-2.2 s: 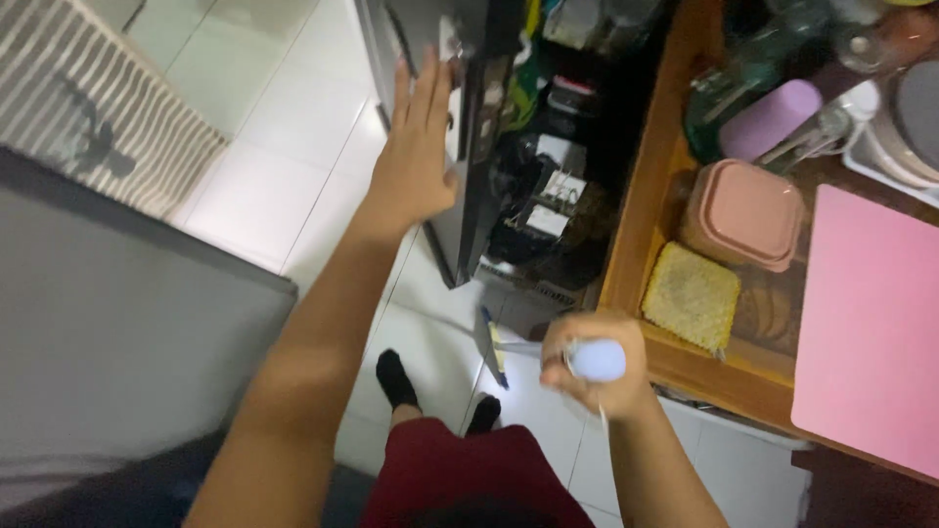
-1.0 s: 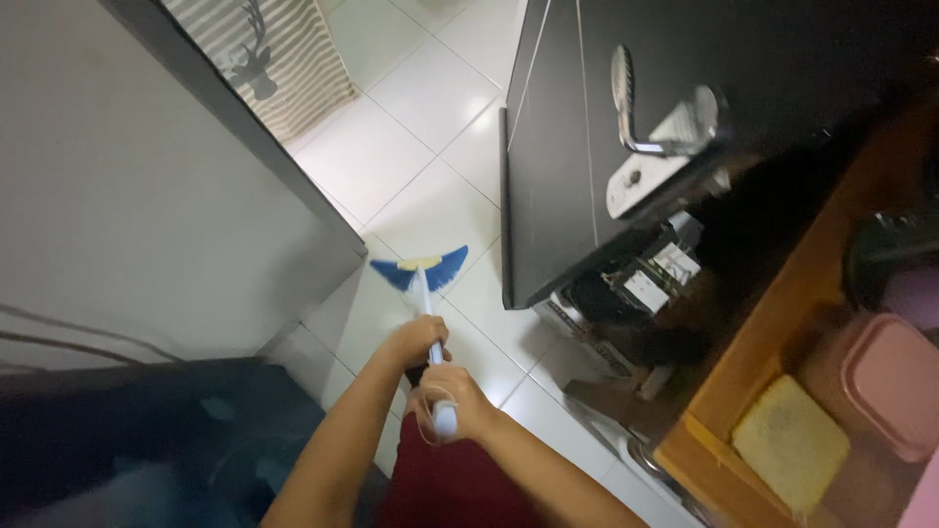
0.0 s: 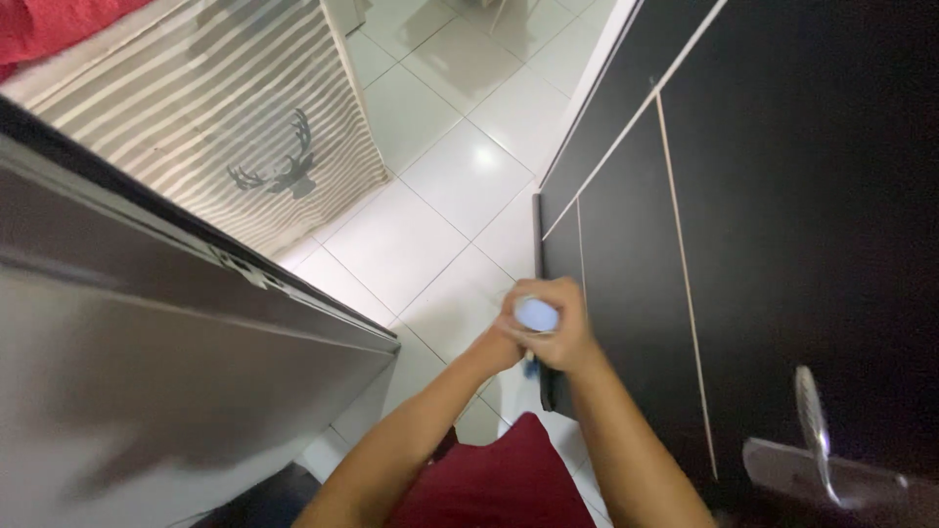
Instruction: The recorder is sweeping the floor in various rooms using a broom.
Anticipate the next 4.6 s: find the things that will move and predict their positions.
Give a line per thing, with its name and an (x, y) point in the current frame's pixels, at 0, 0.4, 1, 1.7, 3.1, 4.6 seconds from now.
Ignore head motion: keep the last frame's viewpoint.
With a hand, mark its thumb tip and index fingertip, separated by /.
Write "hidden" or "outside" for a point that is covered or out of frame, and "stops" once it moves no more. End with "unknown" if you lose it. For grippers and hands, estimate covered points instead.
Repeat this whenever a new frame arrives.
blue broom with pale handle: (531, 326) (458, 249) (444, 99) (369, 156) (353, 43) (313, 171)
left hand: (531, 341)/(551, 336) (455, 273)/(459, 263) (460, 139)/(451, 129) (390, 184)/(383, 178) (387, 87)/(367, 75) (345, 186)/(343, 178)
right hand: (500, 318)/(517, 316) (462, 256)/(472, 248) outside/(520, 13) (403, 97)/(409, 104) outside (354, 65)/(362, 79)

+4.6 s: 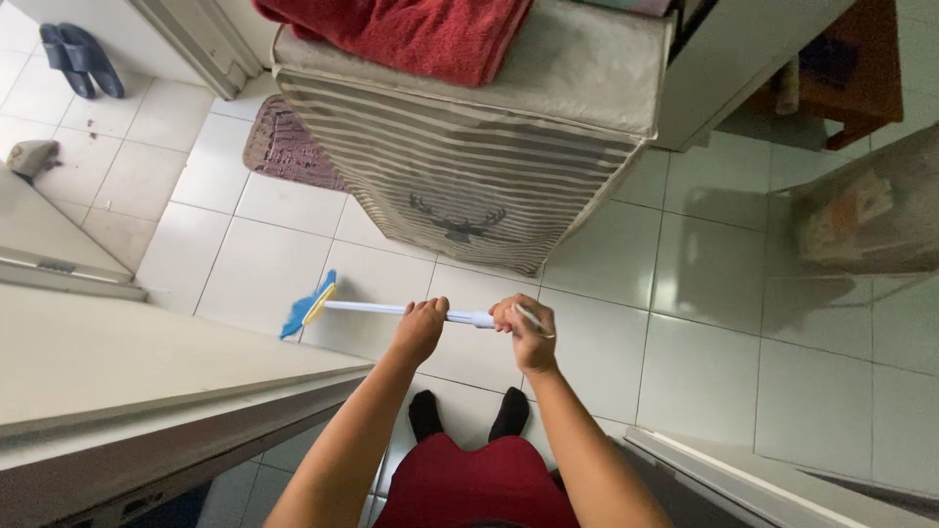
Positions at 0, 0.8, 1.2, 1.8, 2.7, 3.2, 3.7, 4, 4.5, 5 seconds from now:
blue broom with pale handle: (403, 309) (603, 318) (429, 279) (432, 238) (327, 188) (208, 125) (211, 128) (82, 91) (107, 65) outside
left hand: (435, 317)/(441, 311) (599, 344)/(599, 332) (468, 291)/(459, 292) (456, 271)/(461, 255) (369, 219)/(362, 215) (275, 142)/(266, 151) (280, 159)/(270, 170) (172, 114)/(168, 124) (177, 112)/(178, 104) (37, 100)/(30, 110)
right hand: (510, 308)/(503, 322) (605, 336)/(608, 346) (517, 295)/(509, 308) (420, 238)/(421, 241) (286, 167)/(297, 174) (230, 99)/(238, 106) (182, 111)/(188, 108) (116, 72)/(120, 72) outside/(1, 23) outside

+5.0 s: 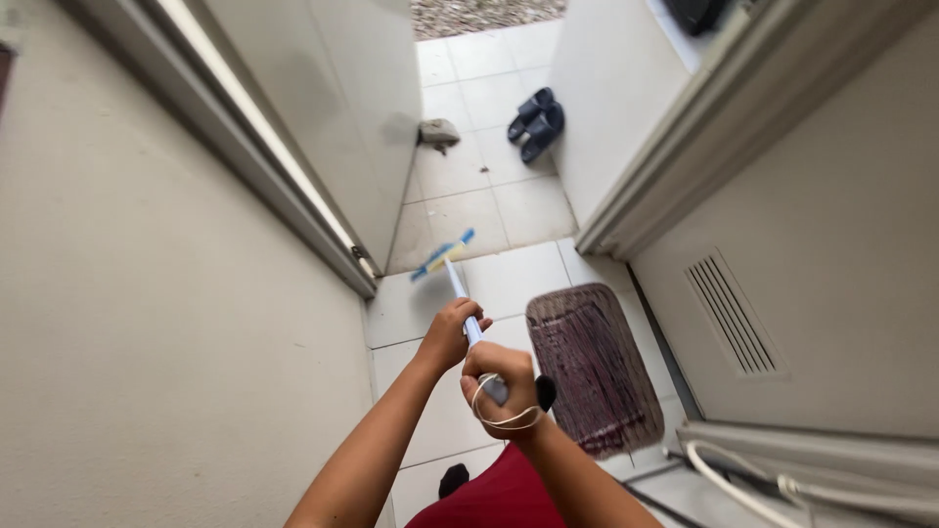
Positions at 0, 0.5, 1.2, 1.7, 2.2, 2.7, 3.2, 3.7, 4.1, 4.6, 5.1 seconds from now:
blue broom with pale handle: (462, 296) (458, 284) (456, 280) (466, 373) (467, 324) (475, 224) (483, 138) (493, 142) (460, 82) (416, 87) (499, 38)
left hand: (490, 322)/(478, 319) (486, 316)/(478, 330) (477, 275)/(472, 271) (482, 348)/(478, 365) (482, 329)/(475, 324) (490, 227)/(492, 238) (505, 156)/(499, 168) (506, 160)/(501, 176) (493, 114)/(482, 124) (439, 125)/(433, 130) (531, 90)/(524, 95)
right hand: (472, 379)/(476, 383) (483, 162)/(488, 179) (502, 207)/(520, 221) (493, 229)/(500, 243) (522, 262)/(529, 268) (559, 150)/(559, 162) (559, 129)/(565, 130) (544, 63)/(549, 67) (517, 54)/(526, 50) (430, 94)/(435, 86) outside

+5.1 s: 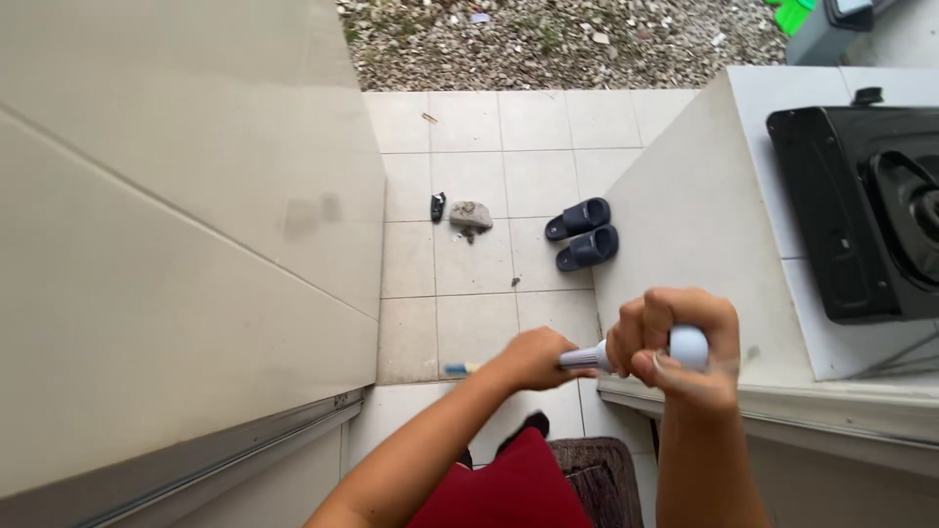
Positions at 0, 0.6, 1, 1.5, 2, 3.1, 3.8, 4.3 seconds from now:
blue broom with pale handle: (558, 361) (503, 281) (603, 263) (485, 239) (500, 324) (463, 107) (412, 24) (414, 70)
small brown clump of debris: (469, 236) (469, 236) (469, 236) (424, 186) (376, 187) (376, 187) hidden hidden
left hand: (587, 377)/(576, 367) (533, 302)/(519, 300) (601, 288)/(604, 280) (509, 258)/(501, 260) (533, 341)/(513, 348) (480, 137)/(468, 142) (424, 85)/(424, 73) (431, 130)/(421, 126)
right hand: (639, 364)/(663, 365) (580, 355)/(577, 352) (629, 278)/(616, 268) (575, 286)/(567, 281) (563, 321)/(575, 314) (482, 77)/(494, 75) (409, 65)/(412, 58) (395, 67)/(406, 61)

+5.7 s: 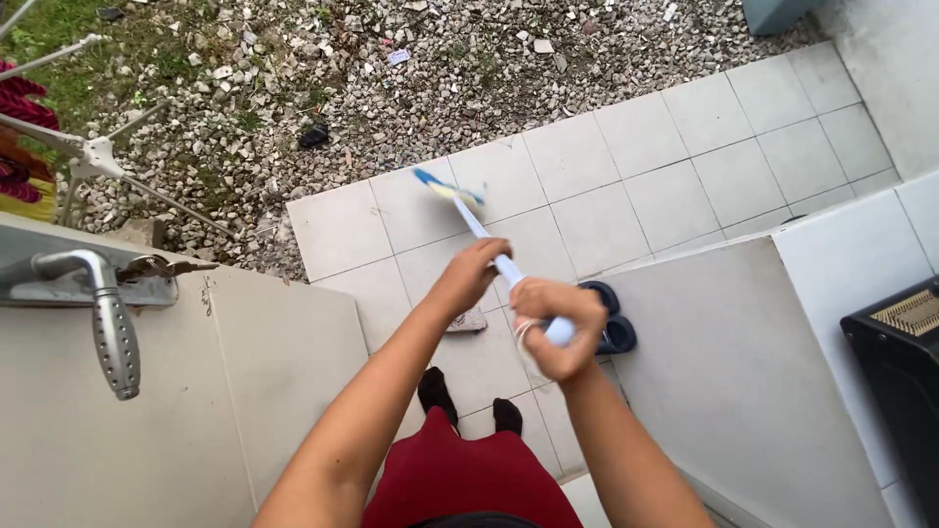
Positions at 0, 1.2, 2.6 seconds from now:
blue broom with pale handle: (490, 246) (512, 342) (496, 315)
left hand: (498, 268)/(504, 251) (536, 349)/(549, 326) (501, 319)/(497, 314)
right hand: (530, 325)/(532, 326) (516, 363)/(528, 360) (541, 350)/(545, 353)

